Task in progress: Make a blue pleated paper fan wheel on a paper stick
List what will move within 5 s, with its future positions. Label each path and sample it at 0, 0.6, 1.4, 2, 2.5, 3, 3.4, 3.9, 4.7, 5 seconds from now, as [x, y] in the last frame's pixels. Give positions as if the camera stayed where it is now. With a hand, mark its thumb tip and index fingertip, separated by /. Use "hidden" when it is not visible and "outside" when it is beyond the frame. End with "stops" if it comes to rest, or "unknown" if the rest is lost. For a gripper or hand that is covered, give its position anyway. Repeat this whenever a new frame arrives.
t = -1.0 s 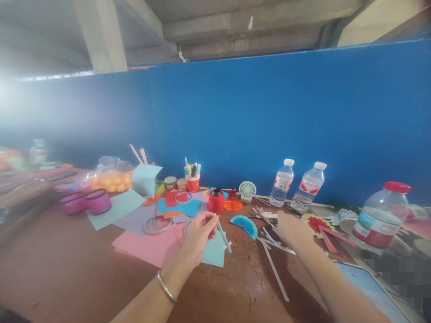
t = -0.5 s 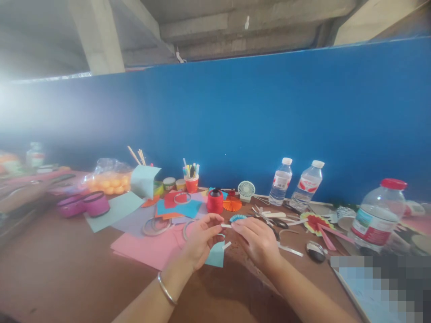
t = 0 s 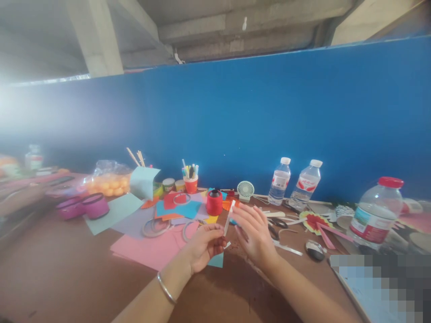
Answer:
narrow light blue paper stick: [229, 218] [229, 229] [222, 243] [221, 247] [221, 247] [221, 245] [224, 242] [223, 242] [223, 242] [223, 252]
left hand: [225, 231]/[223, 232] [222, 224]/[225, 224] [226, 227]/[223, 225] [227, 232]/[228, 227] [226, 231]/[230, 228] [227, 233]/[231, 230] [229, 233]/[231, 228] [226, 231]/[227, 227] [225, 228]/[227, 225] [230, 233]/[232, 233]
right hand: [240, 226]/[232, 216] [229, 225]/[229, 232] [232, 223]/[230, 228] [233, 228]/[231, 232] [234, 229]/[232, 232] [235, 230]/[233, 232] [234, 231]/[235, 233] [232, 228]/[230, 232] stops

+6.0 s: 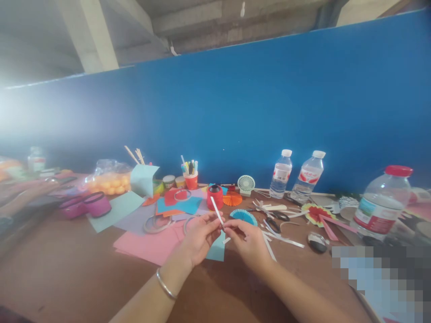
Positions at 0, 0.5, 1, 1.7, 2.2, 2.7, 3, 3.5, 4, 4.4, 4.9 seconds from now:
left hand: [221, 221]/[220, 216] [220, 219]/[218, 216] [221, 220]/[218, 216] [222, 220]/[219, 218] [222, 220]/[220, 218] [222, 220]/[219, 218] [223, 221]/[220, 218] [228, 227]/[225, 217] [226, 226]/[225, 218] [225, 224]/[224, 217] [229, 228]/[223, 216]
right hand: [228, 229]/[223, 229] [229, 228]/[226, 231] [229, 230]/[225, 233] [230, 231]/[227, 237] [230, 232]/[227, 236] [229, 232]/[227, 237] [231, 233]/[229, 238] [231, 232]/[230, 237] [230, 231]/[229, 236] [230, 229]/[227, 234] [232, 232]/[232, 235]

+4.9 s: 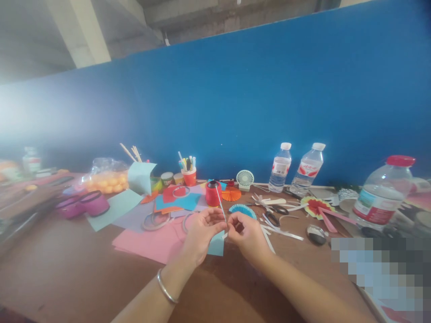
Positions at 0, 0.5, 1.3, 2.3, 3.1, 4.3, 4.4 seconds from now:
narrow light blue paper stick: [221, 205] [220, 206] [222, 206] [229, 205] [238, 209] [233, 236] [234, 238]
white double-sided tape roll: [190, 222] [190, 222] [190, 222] [190, 222] [190, 222] [207, 210] [212, 200]
left hand: [227, 224]/[221, 212] [227, 225]/[225, 215] [224, 223]/[221, 216] [225, 223]/[222, 215] [227, 221]/[224, 220] [204, 216]/[205, 218] [208, 211]/[210, 211]
right hand: [230, 227]/[230, 230] [232, 229]/[230, 230] [232, 223]/[228, 226] [230, 219]/[227, 225] [229, 216]/[228, 220] [235, 226]/[230, 228] [235, 218]/[230, 216]

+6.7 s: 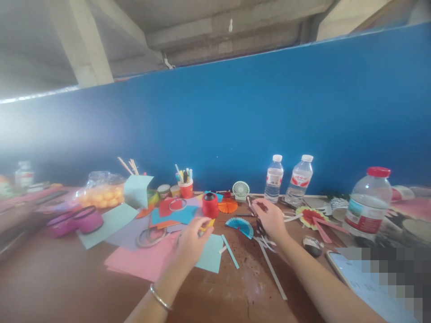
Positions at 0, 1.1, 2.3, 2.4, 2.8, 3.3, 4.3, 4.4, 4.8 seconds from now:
narrow light blue paper stick: [230, 251] [230, 251] [230, 251] [230, 251] [230, 251] [223, 251] [207, 249] [208, 249] [214, 237]
black-handled scissors: [257, 210] [210, 249] [215, 257] [214, 257] [200, 251] [191, 252] [178, 254] stops
short piece of white tape: hidden [214, 220] [219, 236] [218, 235] [233, 210] [230, 219] [226, 230] [225, 234] [224, 219]
left hand: [210, 228]/[211, 221] [208, 220]/[212, 218] [212, 223]/[217, 224] [211, 223]/[216, 223] [195, 215]/[198, 218] [195, 224]/[194, 215] [213, 226]/[212, 222] [215, 227]/[213, 223] [218, 231]/[215, 224]
right hand: [255, 204]/[253, 204] [257, 213]/[254, 214] [228, 233]/[227, 236] [227, 237]/[225, 241] [234, 227]/[236, 214] [232, 244]/[227, 219] [234, 223]/[235, 228] [233, 225]/[235, 230] [232, 221]/[234, 224]

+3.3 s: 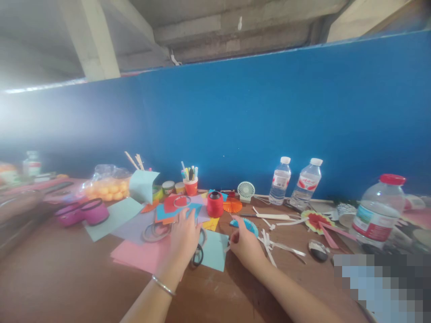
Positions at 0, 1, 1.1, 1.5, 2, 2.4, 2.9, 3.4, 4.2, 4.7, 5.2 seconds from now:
narrow light blue paper stick: [230, 251] [214, 247] [215, 247] [221, 235] [215, 228] [220, 234] [225, 237] [221, 234] [221, 232] [198, 215] [217, 231]
black-handled scissors: [197, 249] [186, 250] stops
short piece of white tape: [235, 218] [233, 229] [233, 233] [232, 218] [224, 224] [243, 221] [231, 229] [235, 224] [241, 217] [246, 213] [234, 227]
left hand: [201, 221]/[200, 213] [220, 224]/[218, 220] [222, 225]/[219, 221] [225, 229]/[222, 223] [215, 222]/[214, 220] [222, 226]/[222, 225] [230, 231]/[229, 233] [218, 223]/[214, 224] [217, 224]/[216, 233] [190, 213]/[187, 219] [214, 221]/[210, 222]
right hand: [237, 243]/[233, 218] [242, 223]/[242, 228] [241, 224]/[242, 229] [240, 221]/[241, 224] [233, 228]/[226, 226] [239, 221]/[239, 210] [234, 229]/[233, 232] [235, 232]/[242, 204] [233, 235]/[242, 210] [242, 226]/[246, 209] [234, 228]/[236, 223]

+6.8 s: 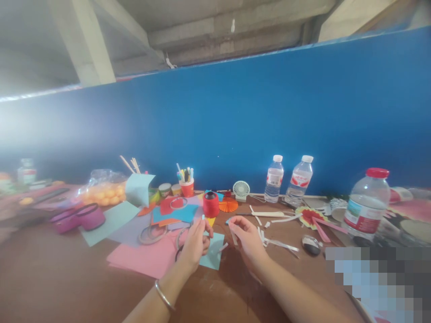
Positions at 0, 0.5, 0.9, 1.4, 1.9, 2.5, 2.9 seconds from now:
narrow light blue paper stick: [205, 226] [216, 241] [219, 231] [227, 243] [228, 243] [224, 241] [222, 247]
short piece of white tape: [234, 237] [223, 234] [227, 244] hidden hidden hidden hidden
left hand: [206, 219]/[210, 229] [215, 227]/[220, 229] [220, 230]/[221, 228] [222, 231]/[223, 228] [222, 231]/[224, 229] [220, 230]/[223, 233] [215, 228]/[218, 233]
right hand: [230, 223]/[232, 224] [219, 233]/[225, 228] [222, 229]/[228, 230] [223, 228]/[229, 230] [223, 228]/[229, 230] [222, 230]/[227, 231] [219, 234]/[227, 231]

